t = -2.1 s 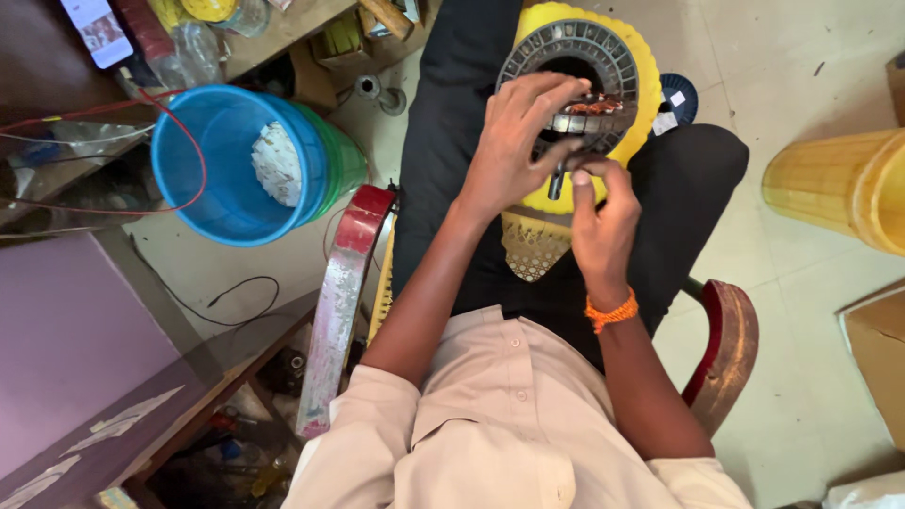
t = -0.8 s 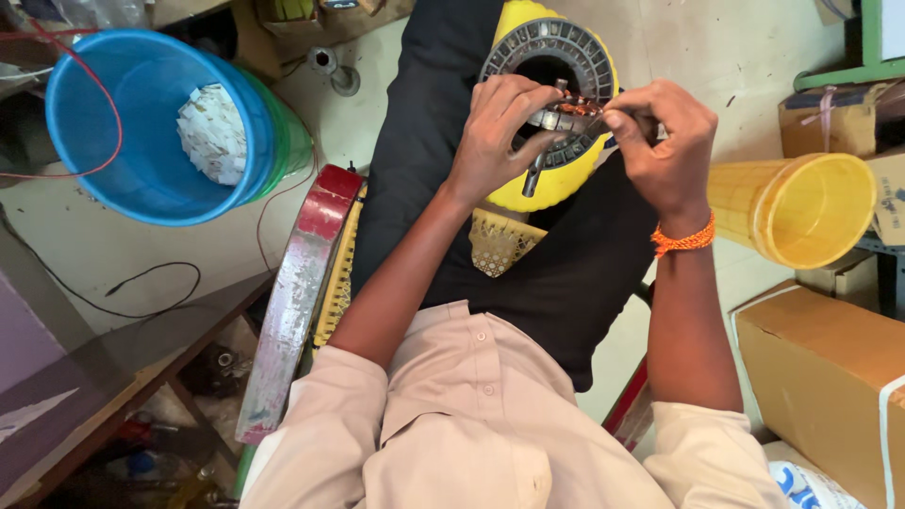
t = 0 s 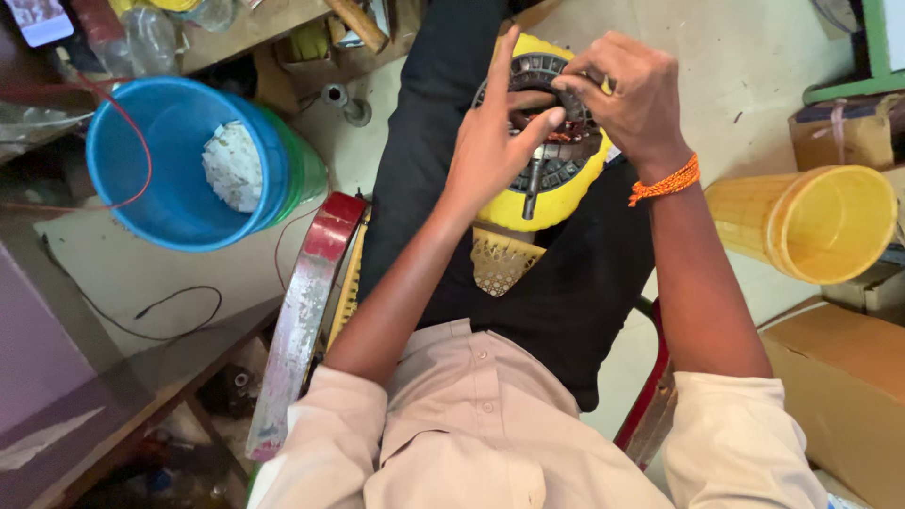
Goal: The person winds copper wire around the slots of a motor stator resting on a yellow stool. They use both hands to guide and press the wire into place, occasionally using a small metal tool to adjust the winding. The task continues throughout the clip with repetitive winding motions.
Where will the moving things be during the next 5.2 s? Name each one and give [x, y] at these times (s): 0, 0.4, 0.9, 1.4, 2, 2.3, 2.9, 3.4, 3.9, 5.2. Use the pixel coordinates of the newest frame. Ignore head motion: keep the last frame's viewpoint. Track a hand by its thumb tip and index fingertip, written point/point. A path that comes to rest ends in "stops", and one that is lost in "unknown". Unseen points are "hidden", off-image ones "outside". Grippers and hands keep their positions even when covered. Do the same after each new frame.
small thin metal tool: hidden hidden [552, 220] [635, 168] hidden hidden hidden [626, 101] hidden hidden
left hand: [556, 124]/[517, 38] [537, 122]/[537, 18] [542, 150]/[555, 75] [538, 159]/[537, 126] [554, 114]/[516, 23] [540, 125]/[536, 29] [549, 164]/[554, 120] [542, 157]/[540, 125] [549, 118]/[530, 23] [545, 159]/[543, 122]
right hand: [559, 81]/[577, 75] [557, 139]/[563, 139] [533, 208]/[536, 207] [605, 155]/[614, 156] [556, 66]/[566, 61] [560, 121]/[564, 119] [582, 199]/[584, 195] [595, 88]/[603, 88] [558, 82]/[572, 79] [575, 97]/[585, 96]

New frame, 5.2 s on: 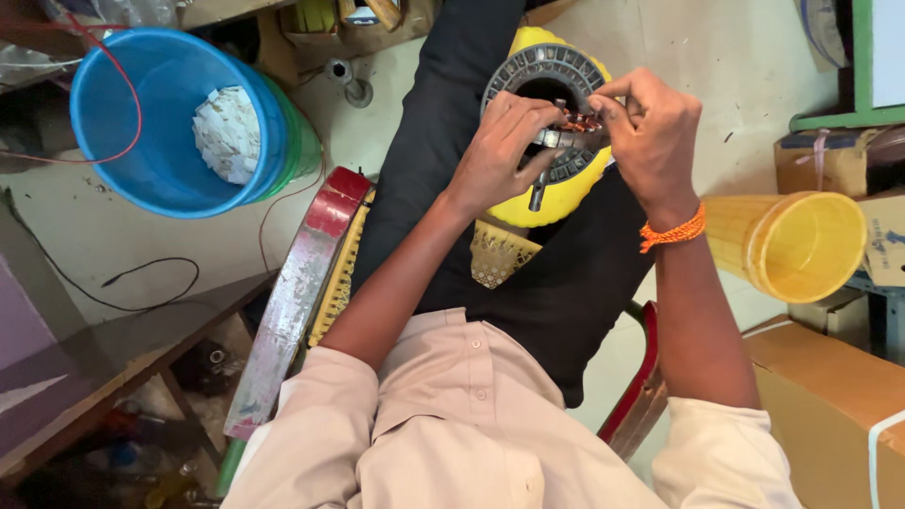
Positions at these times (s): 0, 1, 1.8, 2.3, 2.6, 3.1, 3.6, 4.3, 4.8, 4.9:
small thin metal tool: hidden hidden [551, 209] [634, 167] [638, 101] [595, 152] [560, 194] hidden hidden hidden
left hand: [556, 154]/[559, 116] [567, 126]/[562, 91] [553, 146]/[562, 106] [549, 153]/[550, 121] [554, 153]/[553, 117] [571, 114]/[578, 110] [558, 122]/[562, 106] [551, 149]/[551, 117] stops
right hand: [593, 94]/[603, 94] [580, 57]/[594, 60] [532, 197]/[534, 193] [602, 154]/[615, 153] [607, 92]/[621, 94] [577, 65]/[592, 64] [534, 187]/[542, 185] [602, 117]/[613, 117] [605, 115]/[614, 121] [607, 103]/[618, 109]

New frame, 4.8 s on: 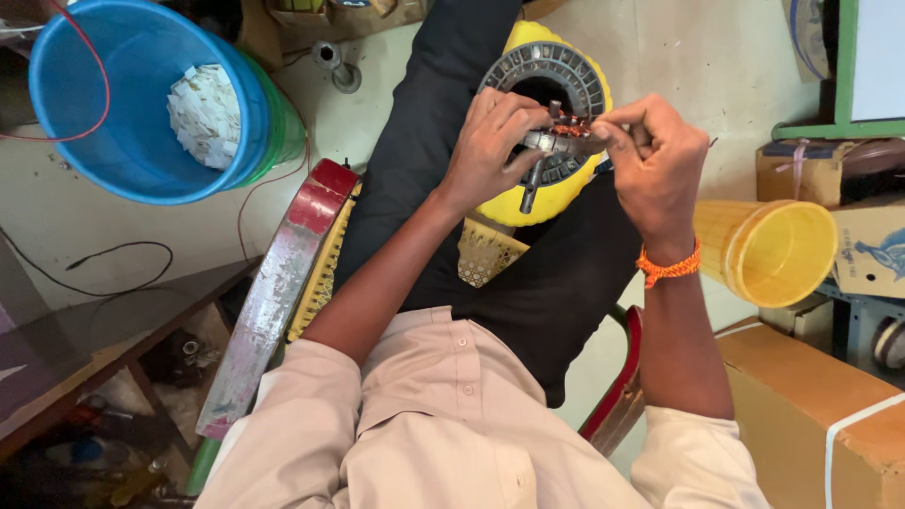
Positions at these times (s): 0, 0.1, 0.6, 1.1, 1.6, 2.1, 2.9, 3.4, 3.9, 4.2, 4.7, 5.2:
motor stator with shaft and copper windings: [554, 141] [558, 141] [554, 141] [546, 135] [548, 132] [552, 134] [551, 140] [544, 133] [544, 124] [540, 124] [553, 133] [548, 134]
small thin metal tool: hidden hidden hidden hidden [549, 189] [613, 208] hidden hidden [573, 175] [557, 181] [560, 200] [632, 154]
left hand: [544, 154]/[547, 120] [542, 155]/[544, 119] [562, 120]/[557, 93] [552, 117]/[561, 109] [546, 112]/[554, 103] [550, 150]/[552, 110] [571, 106]/[571, 73] [552, 115]/[563, 105] [539, 105]/[547, 101] [530, 100]/[537, 101] [543, 157]/[567, 91] [542, 148]/[540, 118]
right hand: [600, 118]/[609, 125] [603, 106]/[614, 113] [577, 52]/[590, 53] [579, 113]/[588, 113] [526, 179]/[530, 177] [586, 192]/[592, 190] [573, 75]/[584, 72] [564, 140]/[572, 135] [539, 163]/[544, 158] [526, 165]/[531, 161] [534, 191]/[539, 186] [601, 136]/[607, 135]

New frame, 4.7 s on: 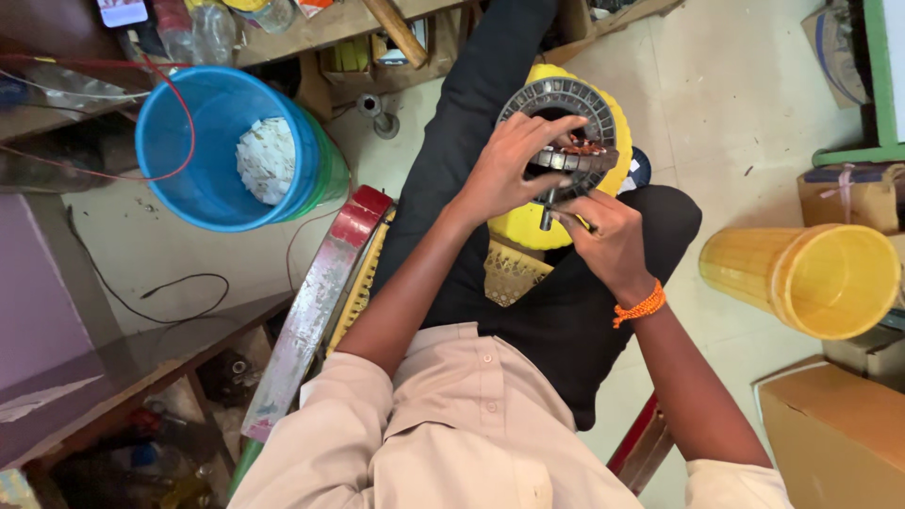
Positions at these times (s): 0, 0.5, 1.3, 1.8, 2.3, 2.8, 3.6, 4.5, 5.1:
small thin metal tool: [583, 222] [648, 173] hidden hidden [658, 207] hidden hidden hidden hidden
left hand: [564, 182]/[582, 120] [563, 173]/[558, 146] [577, 143]/[585, 137] [569, 136]/[577, 131] [571, 176]/[566, 144] [578, 162]/[568, 123] [586, 150]/[601, 133] [567, 141]/[578, 132] [574, 161]/[586, 123]
right hand: [557, 214]/[562, 209] [616, 158]/[622, 157] [596, 133]/[601, 126] [560, 199]/[559, 193] [624, 188]/[634, 187] [596, 121]/[602, 116] [595, 117]/[609, 119] [605, 140]/[610, 146] [559, 208]/[567, 204]

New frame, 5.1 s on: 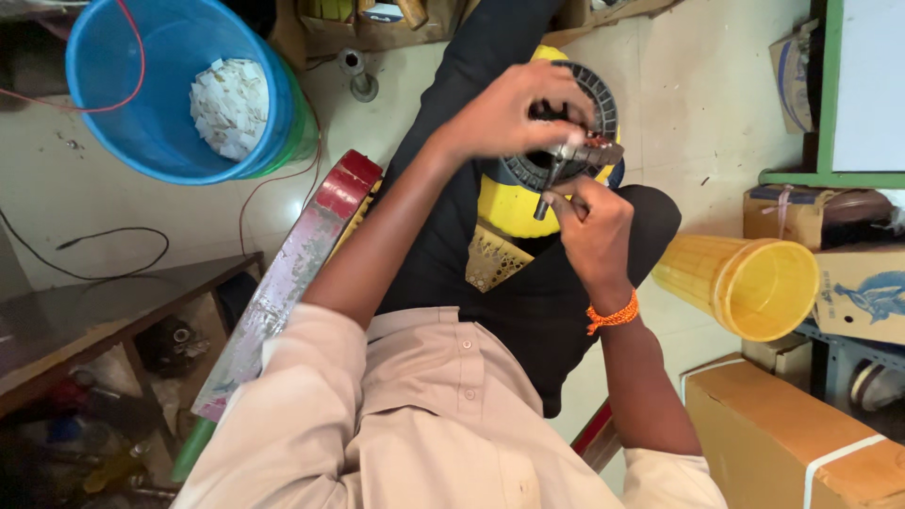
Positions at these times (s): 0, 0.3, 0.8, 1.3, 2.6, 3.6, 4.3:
small thin metal tool: hidden [626, 233] [660, 145] hidden [647, 211] hidden hidden
left hand: [575, 151]/[593, 114] [571, 168]/[583, 127] [565, 166]/[572, 129] [572, 118]/[555, 48] [566, 164]/[567, 130] [568, 167]/[568, 134] [584, 130]/[590, 125]
right hand: [550, 197]/[558, 194] [602, 216]/[606, 213] [629, 126]/[635, 131] [590, 101]/[603, 92] [616, 190]/[624, 188] [612, 116]/[620, 118] [600, 102]/[610, 102]

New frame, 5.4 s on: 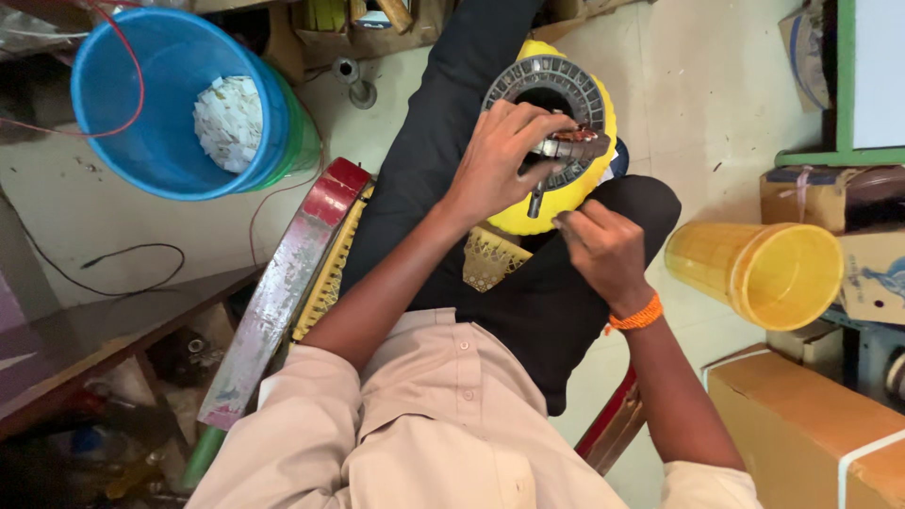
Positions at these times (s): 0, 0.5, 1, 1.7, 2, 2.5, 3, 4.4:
small thin metal tool: hidden [647, 160] [653, 98] [628, 148] [587, 177] [571, 199] [598, 217] hidden
left hand: [557, 169]/[566, 122] [553, 150]/[563, 112] [559, 166]/[566, 131] [567, 121]/[575, 116] [558, 125]/[566, 119] [555, 124]/[561, 123] [546, 158]/[556, 122] [568, 129]/[562, 42]
right hand: [558, 225]/[563, 222] [609, 142]/[622, 144] [618, 85]/[631, 89] [586, 140]/[594, 137] [552, 165]/[563, 160] [541, 176]/[545, 171] [573, 204]/[576, 200] [580, 95]/[588, 90]

